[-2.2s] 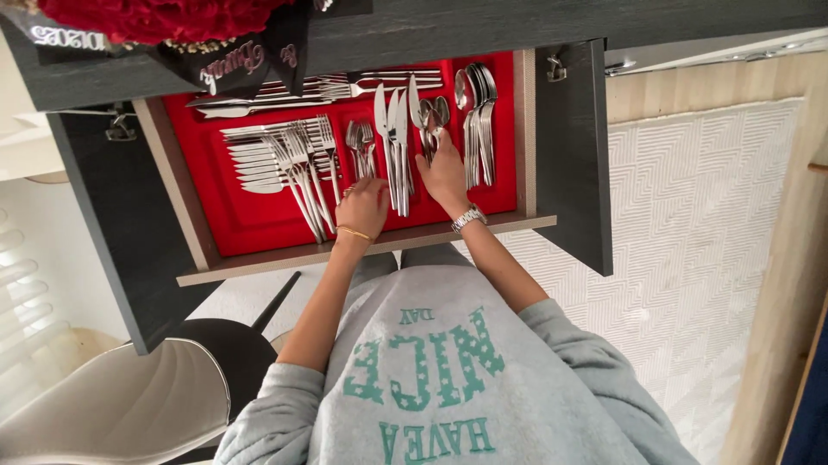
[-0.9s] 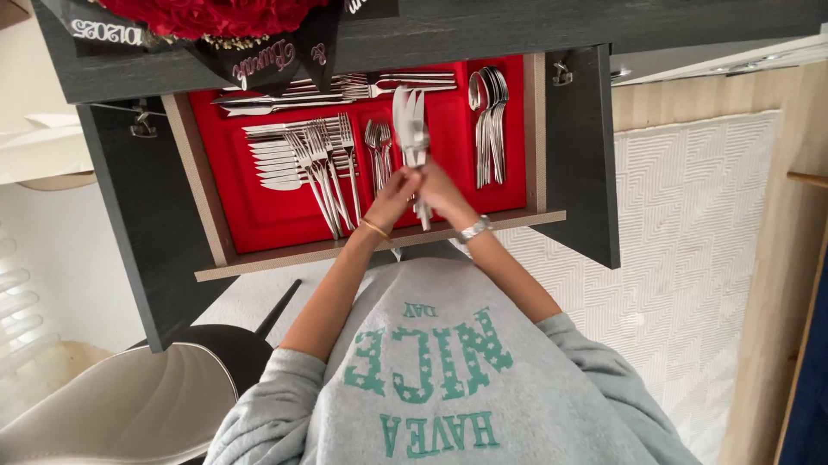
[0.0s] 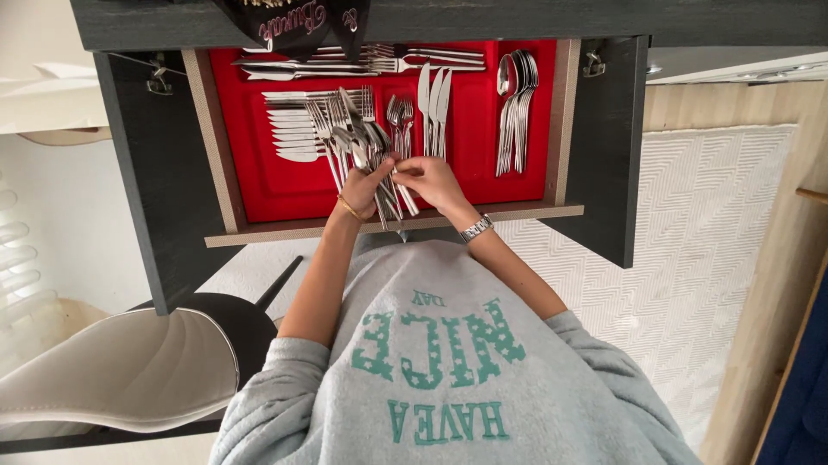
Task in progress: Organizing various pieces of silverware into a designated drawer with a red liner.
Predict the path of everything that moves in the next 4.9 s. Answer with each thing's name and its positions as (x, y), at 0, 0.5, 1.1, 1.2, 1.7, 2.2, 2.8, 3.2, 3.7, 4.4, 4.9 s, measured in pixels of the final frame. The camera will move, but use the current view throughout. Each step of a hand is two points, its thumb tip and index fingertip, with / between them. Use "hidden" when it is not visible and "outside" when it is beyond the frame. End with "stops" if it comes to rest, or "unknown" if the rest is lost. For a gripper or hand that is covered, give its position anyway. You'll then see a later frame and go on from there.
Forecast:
bunch of small spoons with a knife: (370, 161) (382, 165) (368, 158) (367, 158) (371, 159) (373, 154) (372, 154) (374, 155) (394, 158) (366, 153) (375, 154)
small silver spoon: (399, 181) (423, 146) (464, 136) (462, 135) (462, 128) (462, 128) hidden hidden hidden hidden hidden
small silver spoon: hidden hidden hidden hidden hidden (424, 143) (464, 136) (463, 132) (466, 131) hidden hidden
small silver spoon: hidden hidden hidden hidden hidden hidden hidden hidden (412, 172) (463, 132) (464, 131)
left hand: (390, 161)/(395, 158) (395, 160)/(401, 162) (386, 158)/(386, 152) (386, 157)/(385, 149) (391, 157)/(390, 148) (395, 155)/(396, 153) (396, 155)/(393, 154) (398, 157)/(394, 155) (416, 160)/(411, 165) (384, 147)/(390, 151) (396, 158)/(400, 154)
right hand: (395, 177)/(396, 171) (431, 159)/(430, 155) (460, 147)/(466, 143) (461, 147)/(465, 141) (456, 140)/(464, 128) (423, 161)/(424, 158) (462, 148)/(467, 147) (460, 142)/(473, 140) (413, 177)/(411, 178) (458, 145)/(467, 143) (459, 137)/(467, 142)

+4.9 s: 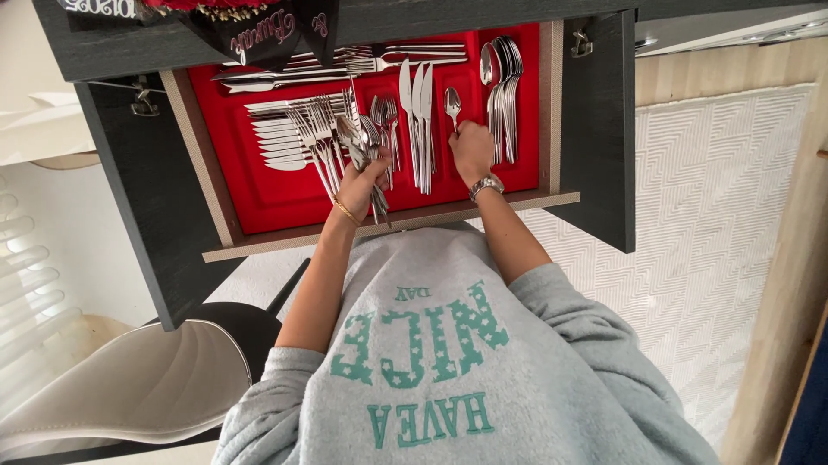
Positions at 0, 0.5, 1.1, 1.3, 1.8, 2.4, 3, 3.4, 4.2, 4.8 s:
bunch of small spoons with a knife: (365, 158) (365, 156) (368, 155) (369, 155) (381, 161) (386, 157) (373, 152) (369, 154) (378, 158) (370, 153)
small silver spoon: (455, 125) (471, 120) (467, 120) (465, 120) (466, 120) (466, 120) hidden hidden hidden hidden
small silver spoon: hidden hidden hidden hidden hidden (406, 160) (461, 130) (461, 125) (465, 122) hidden
left hand: (386, 160)/(390, 155) (384, 157)/(387, 155) (388, 159)/(392, 152) (388, 162)/(392, 152) (397, 170)/(405, 156) (405, 166)/(410, 150) (393, 162)/(396, 154) (394, 164)/(394, 149) (400, 166)/(401, 155) (386, 157)/(393, 150)
right hand: (452, 132)/(460, 136) (466, 131)/(475, 130) (459, 130)/(473, 131) (458, 132)/(471, 133) (423, 167)/(426, 166) (408, 174)/(409, 169) (456, 146)/(458, 142) (459, 139)/(465, 138) (418, 164)/(425, 163) (456, 145)/(464, 140)

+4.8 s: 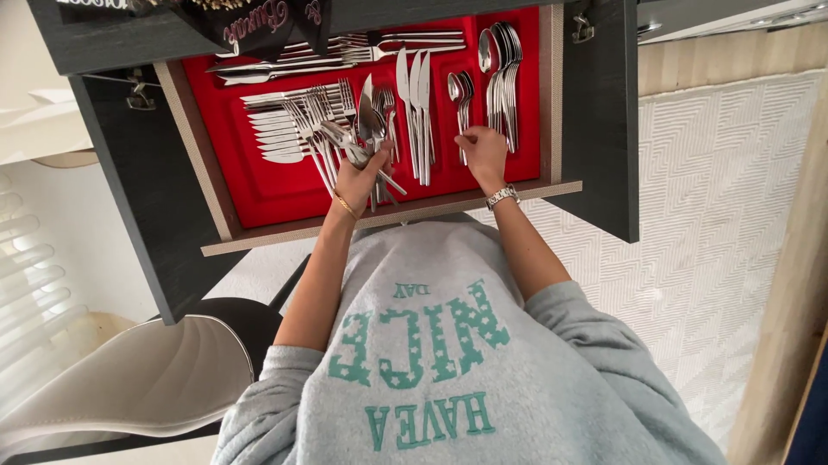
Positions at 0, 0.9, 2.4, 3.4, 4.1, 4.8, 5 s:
small silver spoon: hidden hidden hidden hidden hidden (426, 134) (455, 122)
right hand: (455, 139)/(464, 134) (452, 136)/(466, 139) (455, 131)/(467, 130) (450, 138)/(453, 132) (456, 132)/(467, 132) (420, 157)/(420, 154) (451, 138)/(453, 136)

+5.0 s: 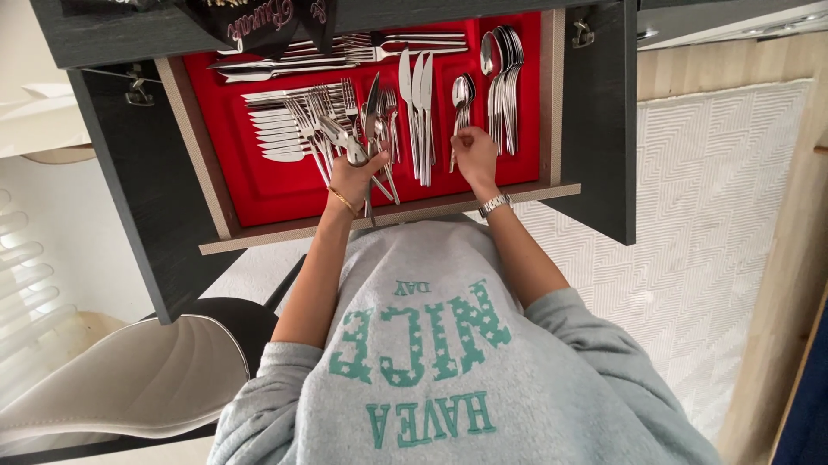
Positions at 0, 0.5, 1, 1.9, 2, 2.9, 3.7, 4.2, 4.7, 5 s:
bunch of small spoons with a knife: (365, 151) (368, 153) (379, 155) (368, 152) (375, 151) (372, 149) (373, 146) (361, 140) (351, 140) (352, 142)
small silver spoon: hidden hidden (397, 160) (454, 118) (455, 114) (455, 114) hidden hidden hidden hidden
small silver spoon: hidden hidden hidden hidden hidden hidden (374, 161) (444, 132) (453, 119) (452, 120)
left hand: (385, 156)/(386, 148) (389, 156)/(387, 156) (398, 157)/(398, 158) (388, 164)/(390, 159) (390, 167)/(394, 156) (376, 145)/(386, 151) (382, 139)/(401, 141) (378, 138)/(376, 118) (357, 149)/(333, 113) (359, 146)/(360, 133)
right hand: (452, 138)/(453, 136) (453, 129)/(463, 132) (401, 168)/(398, 162) (454, 127)/(460, 126) (449, 129)/(453, 129) (453, 155)/(457, 150) (419, 161)/(422, 155) (438, 149)/(440, 148) (447, 130)/(458, 132) (449, 128)/(460, 135)

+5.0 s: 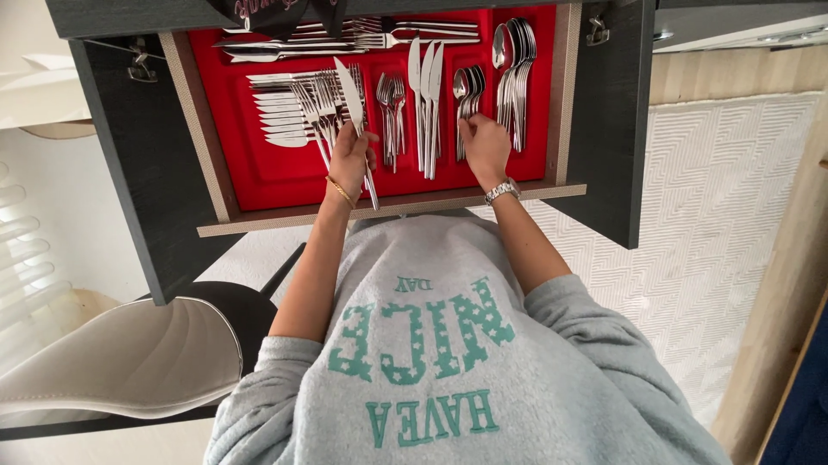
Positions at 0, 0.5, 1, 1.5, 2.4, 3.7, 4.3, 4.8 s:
bunch of table knives: (427, 106) (427, 106) (431, 108) (430, 115) (315, 154) (275, 181) (304, 162) (312, 161)
bunch of large forks: (322, 121) (322, 121) (322, 121) (322, 121) (332, 127) (382, 120) (523, 117) (518, 116)
left hand: (365, 136)/(366, 122) (376, 143)/(377, 133) (366, 144)/(364, 133) (363, 140)/(366, 134) (321, 136)/(324, 146) (276, 160)/(278, 175) (306, 146)/(307, 150) (318, 151)/(315, 150)
right hand: (458, 121)/(468, 129) (436, 130)/(441, 130) (419, 139)/(447, 120) (422, 141)/(436, 134) (346, 178)/(343, 169) (389, 157)/(401, 106) (510, 135)/(543, 107) (504, 138)/(542, 109)

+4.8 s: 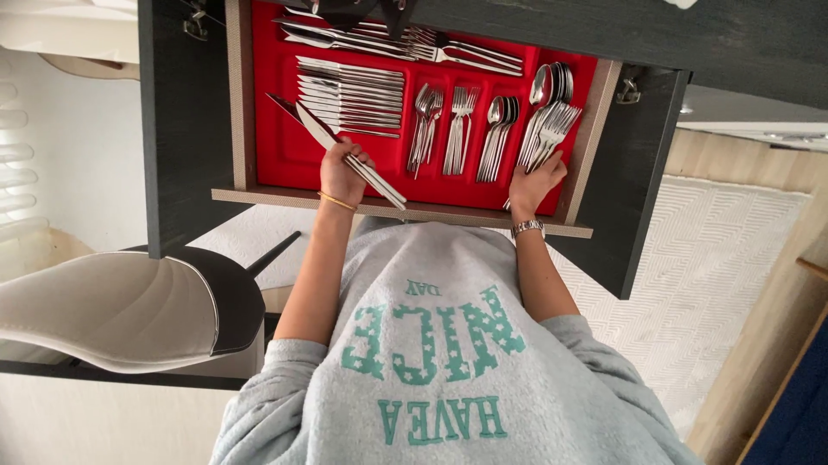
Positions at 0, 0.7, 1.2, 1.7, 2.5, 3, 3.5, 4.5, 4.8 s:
bunch of table knives: (340, 151) (347, 150) (338, 148) (312, 147) (304, 142) (298, 145) (280, 160) (269, 153) (269, 155)
bunch of large forks: (543, 151) (520, 138) stops
single table knife: hidden (357, 157) (363, 116) (351, 43) (353, 43) (331, 39) hidden hidden hidden
bunch of long silver knives: (344, 39) (344, 39) (344, 39) (344, 39) (344, 39) (344, 39) (340, 51) (345, 57) (346, 57)
left hand: (349, 143)/(347, 141) (358, 146)/(358, 138) (351, 144)/(354, 139) (324, 142)/(326, 136) (315, 135)/(319, 130) (304, 132)/(308, 141) (286, 148)/(288, 158) (277, 140)/(280, 149) (275, 143)/(278, 150)
right hand: (523, 169)/(563, 149) (377, 176)/(376, 164) (387, 143)/(391, 138) (363, 51)/(363, 43) (380, 46)/(376, 39) (331, 83)/(338, 52) (332, 77)/(341, 28) (342, 76)/(339, 35) (349, 75)/(347, 53)

